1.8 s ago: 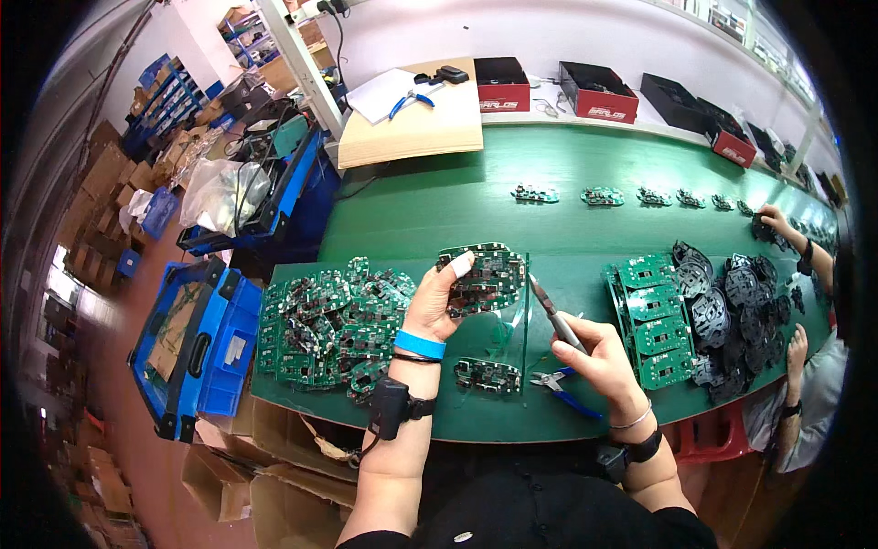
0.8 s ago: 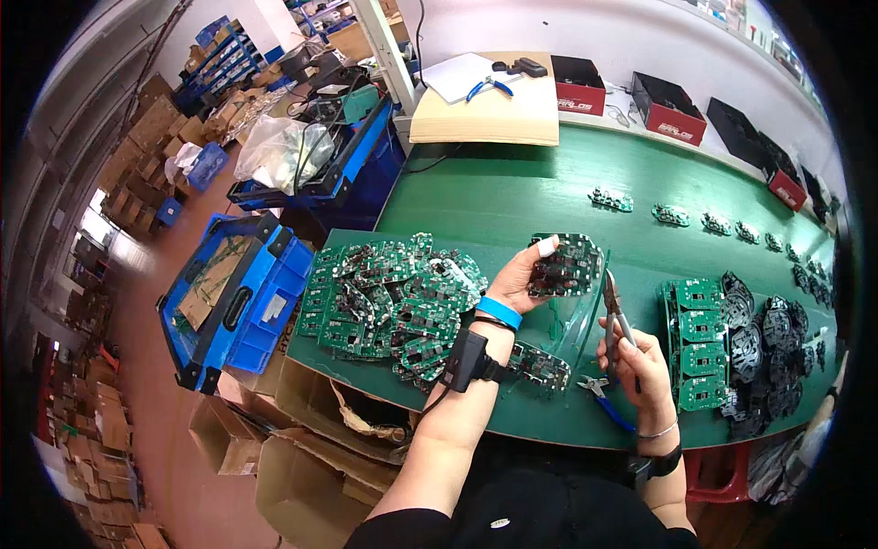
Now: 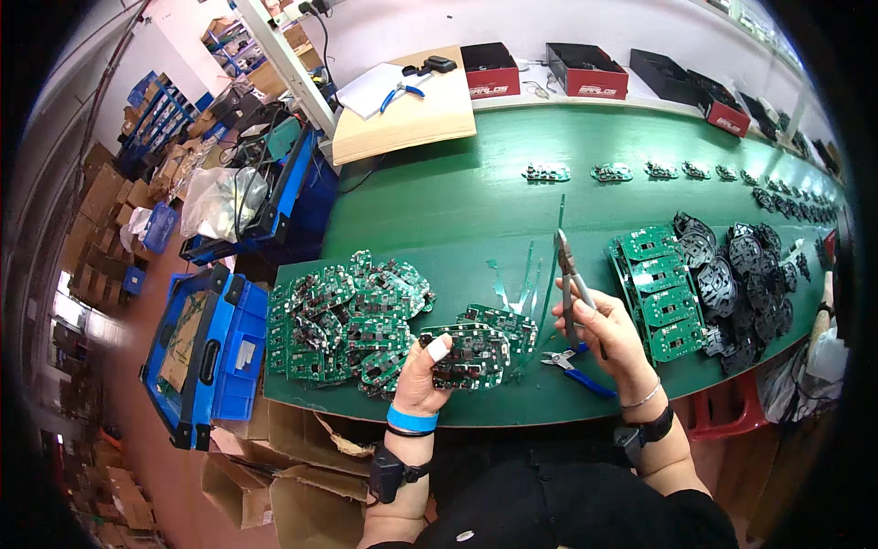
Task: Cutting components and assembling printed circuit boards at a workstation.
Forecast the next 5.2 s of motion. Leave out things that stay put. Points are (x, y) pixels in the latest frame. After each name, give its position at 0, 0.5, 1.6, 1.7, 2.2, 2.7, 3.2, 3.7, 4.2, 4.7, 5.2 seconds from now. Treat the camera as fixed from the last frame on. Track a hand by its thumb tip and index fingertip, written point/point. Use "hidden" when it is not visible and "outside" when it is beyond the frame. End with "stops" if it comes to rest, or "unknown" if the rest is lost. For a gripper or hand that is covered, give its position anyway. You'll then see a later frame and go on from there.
grey-handled pliers: (569, 274) (541, 330) (534, 346) (532, 352) (483, 386) (499, 382) stops
stack of small green circuit boards: (469, 357) (454, 353) (443, 346) (414, 347) (421, 327) (414, 172) (418, 191) (401, 188) (370, 212) (368, 251) (363, 268)
small green circuit board: (502, 325) (502, 325) (454, 316) (426, 307) (433, 291) (465, 104) (501, 181) (526, 175) stops
small green circuit board: hidden hidden hidden hidden hidden hidden hidden (440, 169) (469, 179) stops
thin green board edge strip: (553, 268) (526, 253) (522, 294) (522, 294) hidden hidden hidden hidden hidden hidden hidden
left hand: (442, 338)/(456, 331) (422, 337)/(434, 323) (403, 339)/(431, 322) (375, 344)/(400, 321) (391, 316)/(404, 303) (378, 154)/(395, 151) (413, 172)/(409, 178) (387, 164)/(389, 176) (371, 200)/(363, 206) (367, 241)/(370, 241) (349, 262)/(349, 259)
right hand: (576, 302)/(559, 282) (545, 357)/(535, 335) (573, 347)/(528, 358) (556, 340)/(521, 372) (502, 402)/(493, 360) (507, 97)/(491, 85) (516, 169)/(512, 168) (459, 172)/(455, 163) (476, 161)/(471, 161) (499, 154)/(495, 148) (625, 214)/(618, 198)

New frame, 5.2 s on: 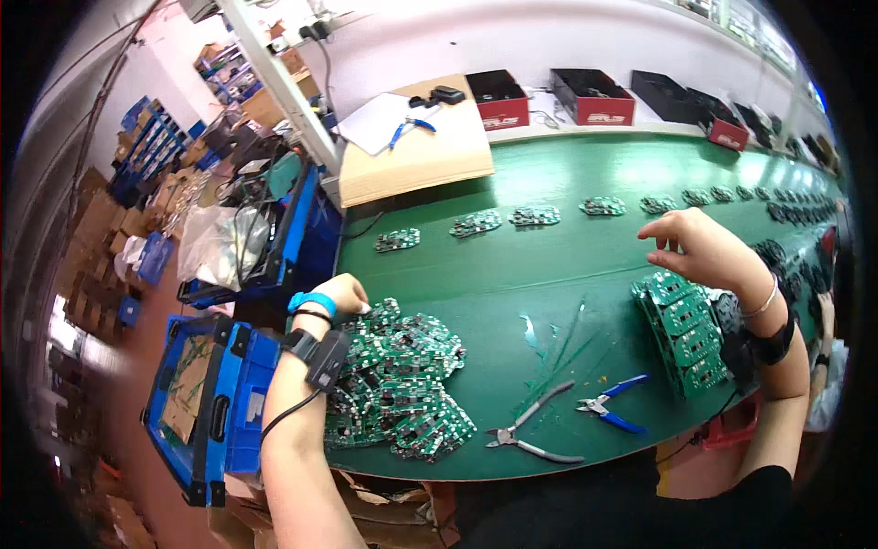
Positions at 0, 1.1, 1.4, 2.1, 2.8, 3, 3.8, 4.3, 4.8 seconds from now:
blue-handled cutters: (606, 405) (606, 405) (606, 404) (571, 392) (574, 396) (572, 394) (575, 397) (583, 409) (566, 416)
green four-board circuit panel: hidden (491, 383) (490, 409) (532, 421) (533, 423) (531, 423) (509, 425) (515, 411) (523, 413)
left hand: (361, 310)/(360, 306) (446, 371)/(475, 341) (439, 390)/(489, 373) (498, 405)/(523, 378) (505, 414)/(523, 387) (502, 414)/(520, 387) (463, 397)/(507, 374) (456, 400)/(506, 377) (477, 404)/(507, 381)
right hand: (654, 259)/(646, 242) (608, 434)/(617, 372) (609, 425)/(612, 386) (586, 409)/(583, 365) (593, 413)/(589, 369) (588, 415)/(588, 370) (590, 416)/(588, 375) (597, 425)/(598, 381) (585, 436)/(581, 388)

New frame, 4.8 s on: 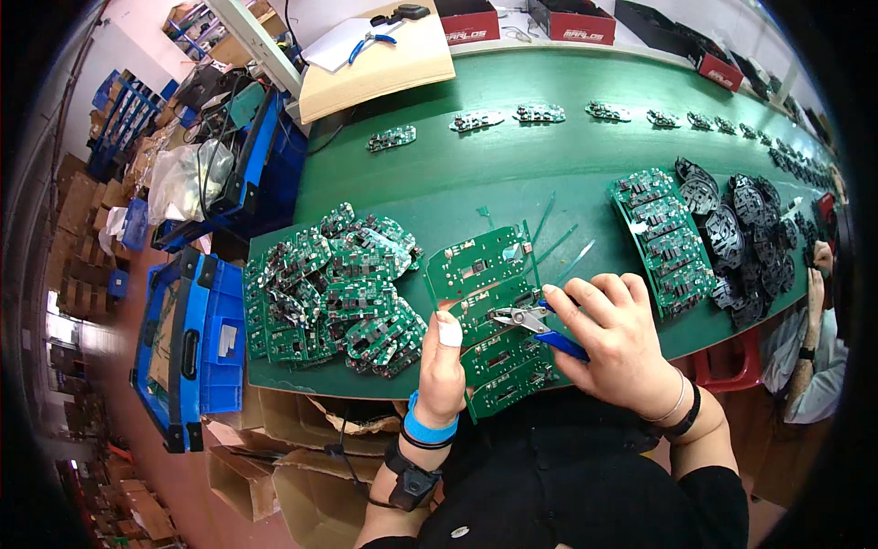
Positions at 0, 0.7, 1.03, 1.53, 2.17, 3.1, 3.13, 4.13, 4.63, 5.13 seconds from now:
blue-handled cutters: (539, 324) (540, 324) (538, 324) (538, 324) (564, 303) (541, 340) (541, 341) (539, 342) (554, 301) (569, 336)
green four-board circuit panel: (491, 321) (493, 321) (491, 320) (478, 329) (465, 339) (478, 301) (478, 302) (472, 302) (468, 336) (468, 298)
right hand: (564, 352)/(556, 290) (564, 350)/(553, 292) (562, 348)/(554, 288) (562, 350)/(551, 292) (575, 327)/(577, 281) (569, 364)/(558, 310) (569, 365)/(557, 310) (567, 364)/(553, 313) (570, 326)/(567, 279) (588, 357)/(582, 301)

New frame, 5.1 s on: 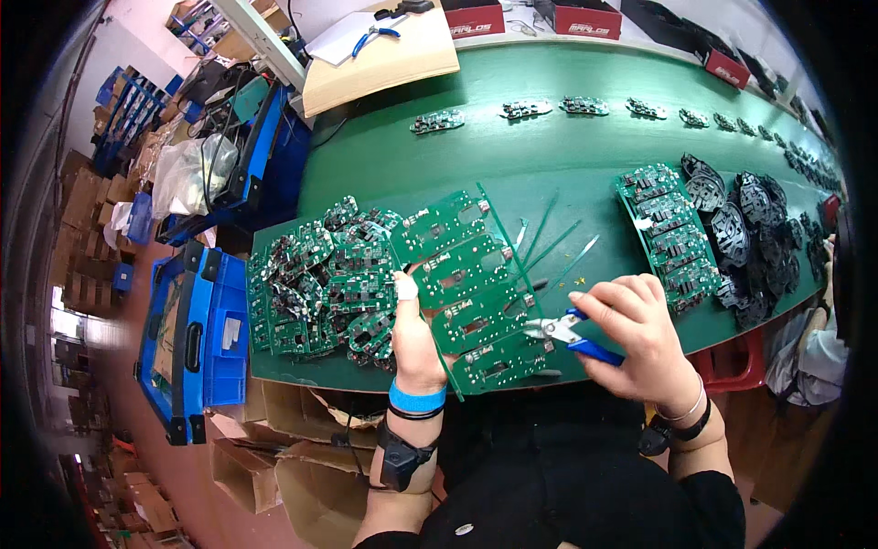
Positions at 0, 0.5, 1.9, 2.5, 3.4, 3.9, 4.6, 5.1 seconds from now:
grey-handled pliers: (517, 342) (517, 342) (517, 342) (517, 342) (517, 342) (517, 342) (517, 342) (498, 347)
blue-handled cutters: (571, 332) (545, 354) (567, 298) (593, 321) stops
green four-board circuit panel: (469, 292) (464, 279) (478, 321) (493, 336) (413, 314) (408, 314) (402, 313) (397, 302)
left hand: (399, 270)/(460, 243) (397, 258)/(445, 233) (422, 286)/(479, 261) (438, 291)/(504, 282) (336, 296)/(390, 265) unknown
right hand: (590, 354)/(584, 297) (580, 379)/(564, 321) (571, 321)/(572, 275) (545, 324)/(548, 290) (551, 251)/(554, 250) (549, 247)/(562, 256) (555, 243)/(560, 243) (541, 381)/(496, 307)

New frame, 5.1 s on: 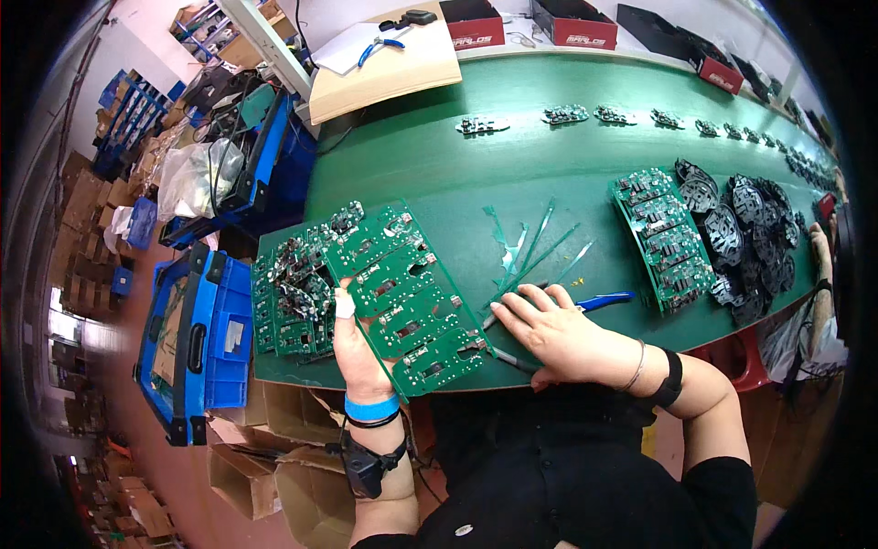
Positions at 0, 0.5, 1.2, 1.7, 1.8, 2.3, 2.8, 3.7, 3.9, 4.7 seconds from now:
grey-handled pliers: (505, 336) (533, 311) (569, 299) (587, 267) (582, 267) (593, 247) (594, 281) (598, 347) (616, 307) (540, 215)
green four-board circuit panel: (405, 301) (398, 296) (476, 272) (477, 278) (480, 280) (486, 284) (466, 267) (450, 254) (469, 256) (495, 233)
left hand: (336, 291)/(362, 260) (340, 289)/(358, 260) (419, 247)/(449, 225) (422, 254)/(432, 233) (427, 253)/(441, 233) (433, 254)/(446, 233) (413, 239)/(431, 218) (398, 227)/(428, 206) (411, 228)/(437, 208) (448, 227)/(486, 213)
right hand: (543, 380)/(499, 307) (543, 341)/(531, 303) (577, 331)/(544, 321) (576, 306)/(558, 276) (576, 308)/(555, 283) (585, 285)/(565, 265) (592, 314)/(567, 294) (616, 349)/(575, 366) (616, 347)/(587, 325) (528, 282)/(534, 212)

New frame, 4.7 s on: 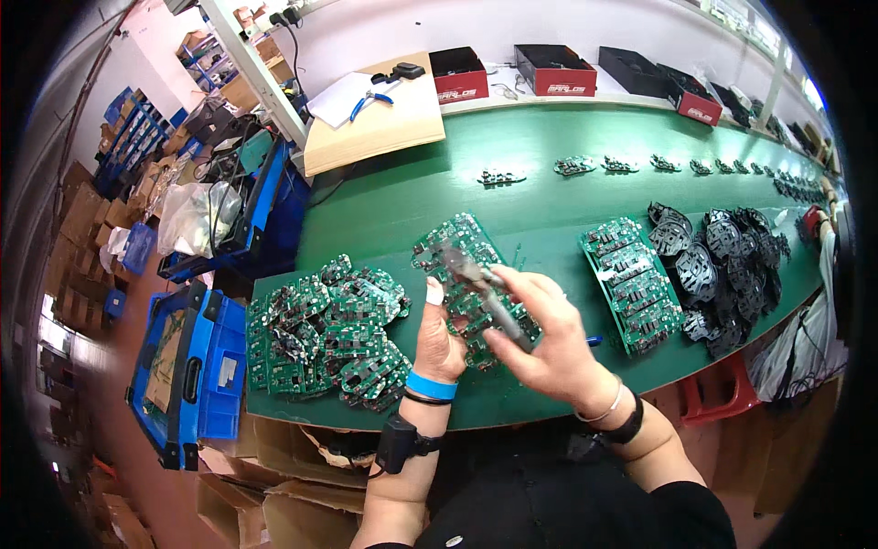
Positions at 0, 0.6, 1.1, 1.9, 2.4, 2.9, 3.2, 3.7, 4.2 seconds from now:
grey-handled pliers: (486, 288) (543, 324) (539, 326) (538, 314) (547, 303) (541, 301) (539, 305) (536, 307) (554, 284)
green four-board circuit panel: (469, 288) (470, 297) (474, 296) (471, 297) (455, 276) (462, 274) (472, 268) (466, 263) (389, 338)
thin green board edge strip: hidden (506, 285) (509, 286) (511, 295) (500, 310) (506, 309) (505, 304) (496, 312) (513, 282)
left hand: (426, 283)/(462, 269) (453, 284)/(468, 277) (455, 283)/(472, 274) (453, 282)/(473, 276) (431, 251)/(441, 248) (438, 249)/(447, 246) (445, 241)/(471, 238) (441, 233)/(458, 230) (361, 310)/(393, 284)
right hand: (496, 335)/(501, 272) (548, 351)/(536, 330) (557, 350)/(531, 339) (556, 333)/(532, 332) (546, 335)/(542, 301) (545, 329)/(540, 304) (547, 325)/(531, 322) (546, 333)/(533, 324) (559, 305)/(544, 293)

